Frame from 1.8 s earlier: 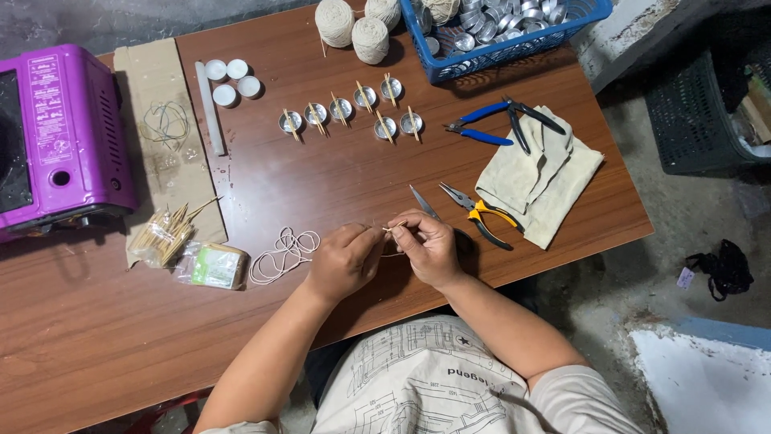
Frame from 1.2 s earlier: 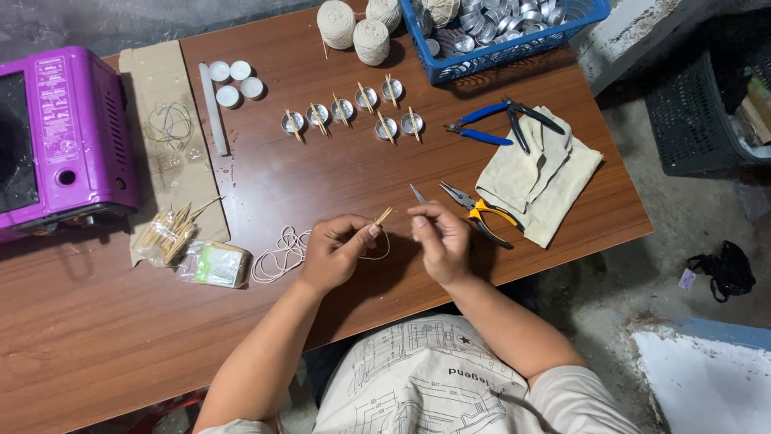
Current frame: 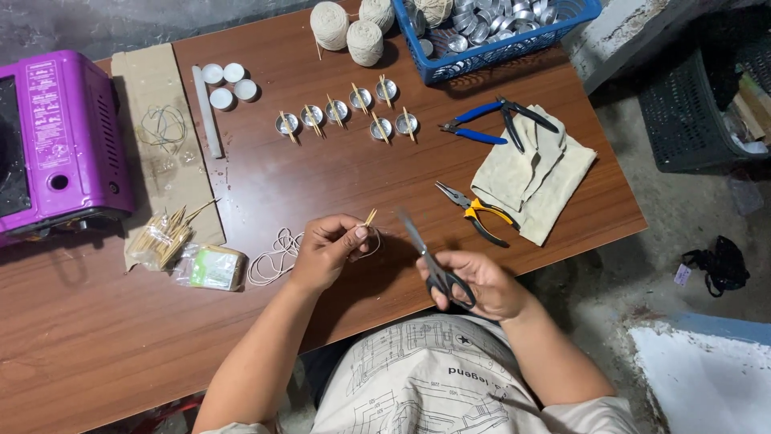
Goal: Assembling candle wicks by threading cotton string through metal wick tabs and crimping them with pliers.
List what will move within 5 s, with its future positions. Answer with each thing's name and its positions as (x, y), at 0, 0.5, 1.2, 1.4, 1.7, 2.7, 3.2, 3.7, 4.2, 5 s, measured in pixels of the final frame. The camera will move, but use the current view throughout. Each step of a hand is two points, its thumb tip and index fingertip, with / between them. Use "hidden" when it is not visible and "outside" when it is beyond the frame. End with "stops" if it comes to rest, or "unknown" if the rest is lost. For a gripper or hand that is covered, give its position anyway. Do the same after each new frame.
black-handled scissors: (431, 264) (418, 273) (415, 269) (416, 269) (414, 267) (438, 221) (434, 221) (443, 228) (454, 236) (454, 236)
small bundle of wooden toothpicks: (369, 219) (367, 220) (369, 221) (369, 222) (368, 222) (336, 191) (341, 192) (344, 193) (357, 201) (366, 221)
left hand: (366, 228)/(368, 233) (366, 229)/(367, 235) (370, 229)/(371, 235) (368, 230)/(370, 235) (368, 230)/(370, 235) (336, 201)/(341, 203) (342, 202)/(346, 208) (343, 203)/(347, 208) (357, 209)/(357, 213) (365, 221)/(364, 229)
right hand: (451, 291)/(423, 264) (447, 300)/(413, 282) (441, 291)/(409, 276) (440, 291)/(409, 277) (437, 290)/(409, 277) (448, 251)/(440, 224) (444, 240)/(438, 222) (362, 217)/(363, 211) (364, 209)/(372, 204) (364, 227)/(356, 214)

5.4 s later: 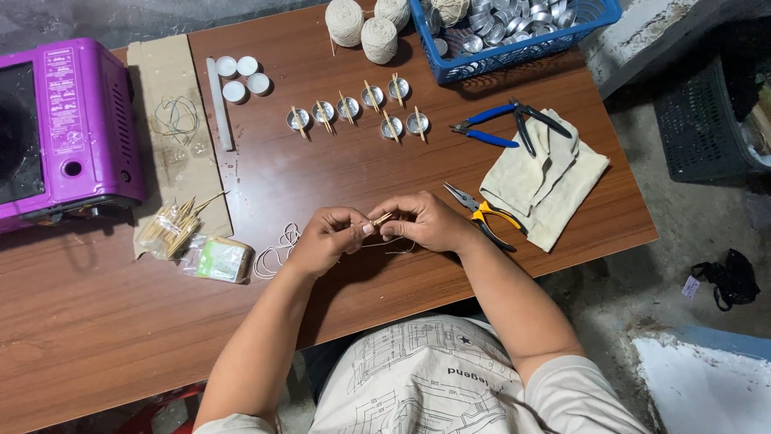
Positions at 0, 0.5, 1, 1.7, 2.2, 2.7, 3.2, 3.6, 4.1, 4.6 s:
black-handled scissors: (465, 239) (465, 239) (465, 239) (465, 239) (465, 239) (448, 227) (459, 255) (419, 285) (418, 273) (414, 270)
right hand: (376, 234)/(367, 220) (377, 223)/(368, 220) (382, 222)/(389, 229) (381, 220)/(381, 221) (413, 185)/(406, 170) (460, 253)/(454, 228) (461, 273)/(457, 234) (431, 302)/(404, 284) (429, 286)/(403, 275) (417, 280)/(399, 270)

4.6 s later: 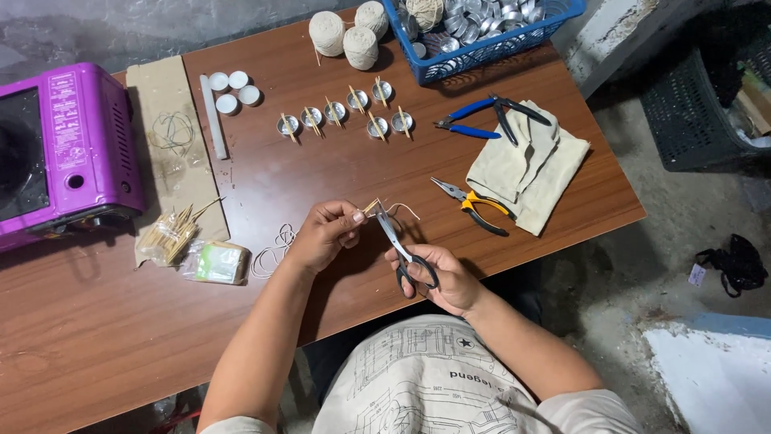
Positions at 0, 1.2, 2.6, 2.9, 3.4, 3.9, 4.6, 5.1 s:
black-handled scissors: (404, 253) (402, 245) (433, 206) stops
yellow and black needle-nose pliers: (469, 201) (469, 201) (471, 203) (464, 216) (409, 252) (413, 247) (417, 243) (424, 244)
small bundle of wooden toothpicks: (369, 207) (369, 208) (363, 215) (360, 220) (366, 218) (371, 216) (375, 222) (382, 233)
left hand: (364, 216)/(359, 224) (364, 215)/(359, 221) (359, 223)/(356, 229) (356, 229)/(357, 233) (361, 226)/(363, 228) (366, 224)/(367, 230) (370, 227)/(372, 231) (377, 236)/(380, 238)
right hand: (409, 265)/(391, 259) (402, 266)/(390, 256) (472, 217)/(474, 189) (461, 226)/(467, 209) (414, 259)/(410, 243) (413, 258)/(410, 238) (417, 250)/(414, 232) (434, 243)/(413, 238)

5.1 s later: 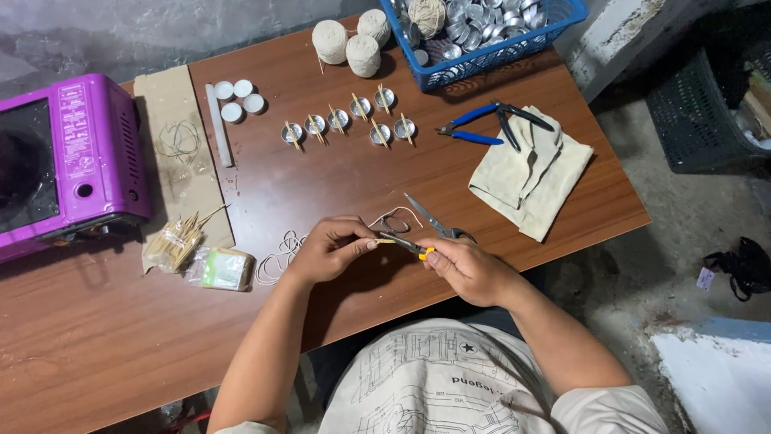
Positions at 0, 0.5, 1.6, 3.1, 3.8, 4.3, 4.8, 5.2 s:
yellow and black needle-nose pliers: (425, 252) (423, 248) (408, 229) (400, 232) (413, 236) (409, 229) stops
small bundle of wooden toothpicks: (383, 241) (380, 238) (371, 211) (365, 216) (372, 219) (378, 208) stops
left hand: (379, 244)/(381, 246) (374, 236)/(376, 234) (364, 220)/(363, 213) (362, 223)/(360, 216) (370, 226)/(359, 212) (399, 242)/(395, 224) (379, 223)/(389, 220) (382, 226)/(390, 222)
right hand: (435, 251)/(414, 246) (428, 247)/(411, 248) (403, 237)/(405, 212) (401, 234)/(383, 225) (413, 240)/(403, 228) (406, 235)/(399, 215) (402, 234)/(399, 212) (399, 235)/(399, 209)

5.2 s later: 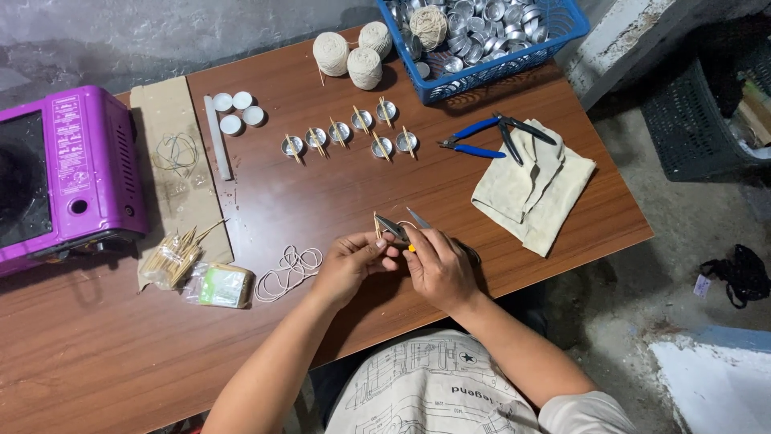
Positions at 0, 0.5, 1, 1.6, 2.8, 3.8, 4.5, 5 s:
yellow and black needle-nose pliers: (410, 245) (414, 245) (409, 251) (409, 258) (415, 244) (398, 268) (404, 259) (467, 205)
small bundle of wooden toothpicks: (377, 227) (377, 224) (375, 229) (365, 239) (383, 225) (374, 244) (365, 237) (354, 231)
left hand: (385, 241)/(393, 236) (376, 238)/(389, 232) (387, 244)/(387, 238) (361, 239)/(358, 229) (386, 242)/(377, 227) (390, 262)/(383, 253) (350, 243)/(351, 232) (340, 228)/(341, 231)
right hand: (404, 252)/(403, 226) (408, 251)/(405, 227) (407, 253)/(393, 233) (412, 258)/(396, 251) (408, 248)/(406, 229) (399, 271)/(388, 241) (412, 259)/(395, 252) (464, 211)/(465, 187)

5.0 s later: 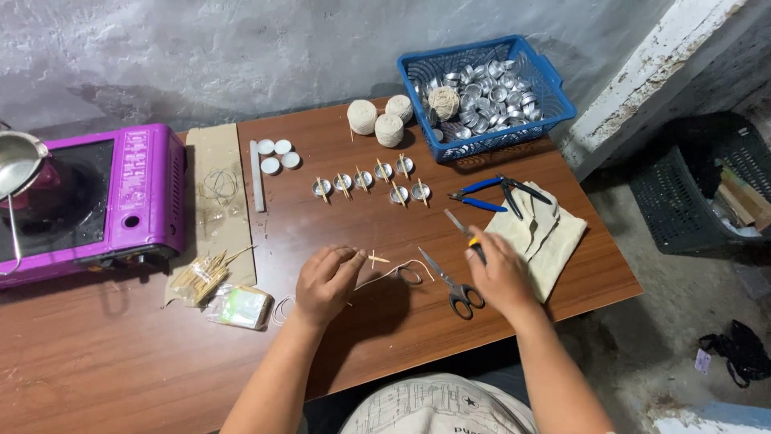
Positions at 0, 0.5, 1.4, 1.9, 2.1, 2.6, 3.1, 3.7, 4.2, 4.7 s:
small bundle of wooden toothpicks: (376, 258) (382, 258) (399, 265) (396, 266) (399, 265) (398, 267) (398, 267) (404, 268) (399, 261) (382, 247)
left hand: (363, 254)/(364, 256) (367, 262)/(369, 261) (383, 267)/(382, 273) (382, 269)/(379, 278) (380, 273)/(379, 279) (381, 270)/(381, 276) (384, 270)/(386, 274) (388, 274)/(393, 273) (391, 270)/(396, 271) (375, 259)/(380, 258)
right hand: (471, 250)/(472, 230) (466, 262)/(472, 232) (405, 267)/(405, 260) (408, 271)/(399, 272) (411, 268)/(401, 271) (408, 268)/(403, 265) (405, 272)/(401, 272) (412, 269)/(409, 268) (408, 254)/(404, 253) (449, 90)/(447, 87)

